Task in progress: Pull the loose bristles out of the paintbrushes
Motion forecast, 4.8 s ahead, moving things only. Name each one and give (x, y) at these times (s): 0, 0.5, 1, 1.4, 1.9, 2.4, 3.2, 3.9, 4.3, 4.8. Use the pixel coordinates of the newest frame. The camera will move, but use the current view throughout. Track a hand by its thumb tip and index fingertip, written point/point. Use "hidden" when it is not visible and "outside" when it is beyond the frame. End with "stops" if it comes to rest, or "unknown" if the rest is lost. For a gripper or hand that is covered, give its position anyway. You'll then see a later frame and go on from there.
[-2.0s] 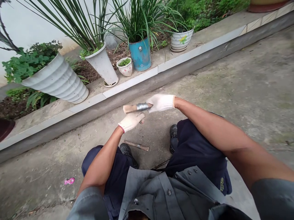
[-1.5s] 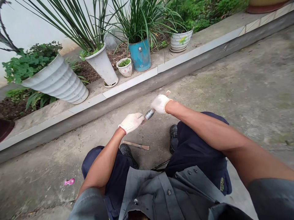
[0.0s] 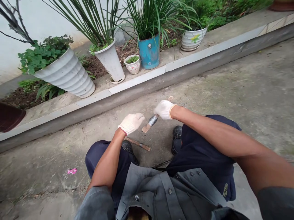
wooden stick with thick wire coil: (153, 120) (146, 105) (149, 115) (152, 127) (152, 135) (149, 137) (143, 114) (143, 117) stops
thin wooden stick with a little wire: (139, 144) (138, 143) (138, 145) (139, 145) (137, 149) stops
left hand: (144, 118)/(143, 123) (146, 114)/(145, 121) (147, 120)/(145, 125) (149, 127)/(146, 130) (149, 132)/(148, 132) (147, 131)/(145, 133) (145, 118)/(141, 124) (147, 118)/(143, 124) stops
right hand: (162, 116)/(160, 116) (153, 110)/(155, 109) (156, 111)/(157, 111) (158, 123)/(159, 123) (158, 129)/(160, 128) (153, 134)/(158, 133) (143, 122)/(148, 124) (147, 130)/(152, 132) stops

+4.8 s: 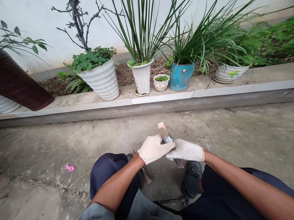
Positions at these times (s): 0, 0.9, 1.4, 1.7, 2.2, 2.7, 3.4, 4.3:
wooden stick with thick wire coil: (168, 140) (169, 142) (170, 136) (175, 127) (176, 131) (176, 129) (175, 150) (175, 135)
left hand: (174, 144)/(166, 147) (175, 146)/(166, 149) (173, 142)/(165, 143) (168, 140)/(170, 143) (168, 146)/(164, 150) (173, 144)/(170, 150) (169, 139)/(169, 143) (172, 146)/(169, 150)
right hand: (168, 158)/(173, 159) (165, 157)/(171, 157) (167, 147)/(170, 149) (171, 136)/(175, 139) (188, 133)/(186, 133) (177, 139)/(178, 139) (186, 147)/(183, 148) (185, 135)/(184, 136)

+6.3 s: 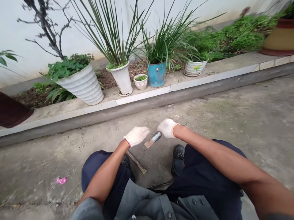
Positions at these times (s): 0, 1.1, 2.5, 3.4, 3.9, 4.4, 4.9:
wooden stick with thick wire coil: (157, 136) (156, 133) (160, 138) (156, 126) (154, 119) (158, 139) (153, 118)
left hand: (149, 132)/(149, 137) (153, 137)/(151, 143) (151, 137)/(149, 141) (150, 135)/(149, 141) (154, 134)/(152, 141) (149, 132)/(149, 137) (153, 133)/(151, 139)
right hand: (165, 134)/(164, 134) (160, 138)/(161, 137) (166, 135)/(165, 136) unknown

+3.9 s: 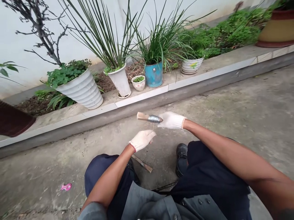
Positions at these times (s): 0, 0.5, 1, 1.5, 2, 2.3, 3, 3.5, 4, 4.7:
wooden stick with thick wire coil: (154, 119) (159, 139) (153, 118) (155, 125) (157, 125) (151, 120) (150, 130) (157, 111) (155, 129) (157, 122)
thin wooden stick with a little wire: (142, 163) (140, 166) (140, 164) (137, 162) (138, 154) (137, 154) (138, 156) (141, 148) stops
left hand: (155, 134)/(153, 141) (149, 132)/(150, 137) (154, 133)/(153, 139) (153, 126)/(150, 130) (151, 124)/(149, 128) (149, 120)/(148, 125) (147, 122)/(144, 127) (152, 123)/(151, 127) (149, 121)/(148, 125) (151, 123)/(150, 127)
right hand: (159, 126)/(161, 125) (168, 137)/(167, 137) (161, 120)/(160, 120) (160, 129)/(159, 128) (164, 124)/(163, 124) (155, 126)/(155, 125) (158, 128)/(158, 128) (164, 114)/(164, 113) (162, 127)/(162, 127) (163, 119)/(163, 120)

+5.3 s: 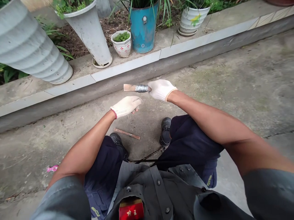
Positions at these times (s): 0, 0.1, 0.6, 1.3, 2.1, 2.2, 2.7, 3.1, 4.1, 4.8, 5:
wooden stick with thick wire coil: (142, 89) (143, 93) (143, 104) (143, 79) (143, 106) (142, 89) (147, 105) (144, 107) (145, 102) (149, 115) (144, 106)
thin wooden stick with a little wire: (127, 133) (128, 133) (128, 135) (129, 132) (127, 135) (128, 134) (128, 132) (128, 133) (126, 140) stops
left hand: (142, 103)/(142, 106) (142, 106)/(141, 109) (138, 106)/(134, 111) (138, 94)/(141, 99) (140, 105)/(139, 110) (142, 104)/(142, 109) (139, 107)/(138, 112) (143, 108)/(141, 112) (144, 106)/(143, 112) (139, 109)/(135, 114) (143, 110)/(140, 116)
right hand: (150, 93)/(150, 92) (152, 94)/(151, 93) (147, 100)/(149, 100) (144, 94)/(145, 93) (149, 107)/(150, 106) (146, 101)/(148, 99) (156, 102)/(155, 103) (151, 110)/(153, 109) (150, 106)/(151, 105) (160, 111)/(158, 112) (151, 111)/(152, 110)

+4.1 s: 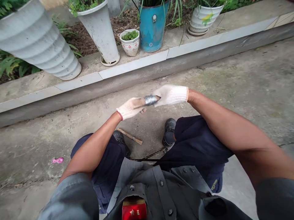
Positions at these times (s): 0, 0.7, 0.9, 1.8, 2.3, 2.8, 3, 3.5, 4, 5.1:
wooden stick with thick wire coil: (150, 100) (154, 113) (149, 104) (145, 109) (151, 99) (147, 111) (147, 80) (150, 108) (145, 81) (150, 89)
left hand: (150, 104)/(148, 109) (144, 106)/(140, 112) (148, 108)/(145, 113) (143, 105)/(138, 111) (147, 111)/(147, 115) (141, 103)/(137, 109) (146, 101)/(146, 107) (140, 104)/(140, 109) (147, 106)/(144, 113) (148, 109)/(147, 114)
right hand: (155, 104)/(156, 103) (165, 109)/(163, 111) (156, 109)/(157, 108) (154, 106)/(153, 108) (159, 96)/(159, 96) (157, 109)/(156, 109) (151, 89)/(154, 88) (160, 105)/(158, 105) (151, 89)/(153, 88) (160, 91)/(159, 91)

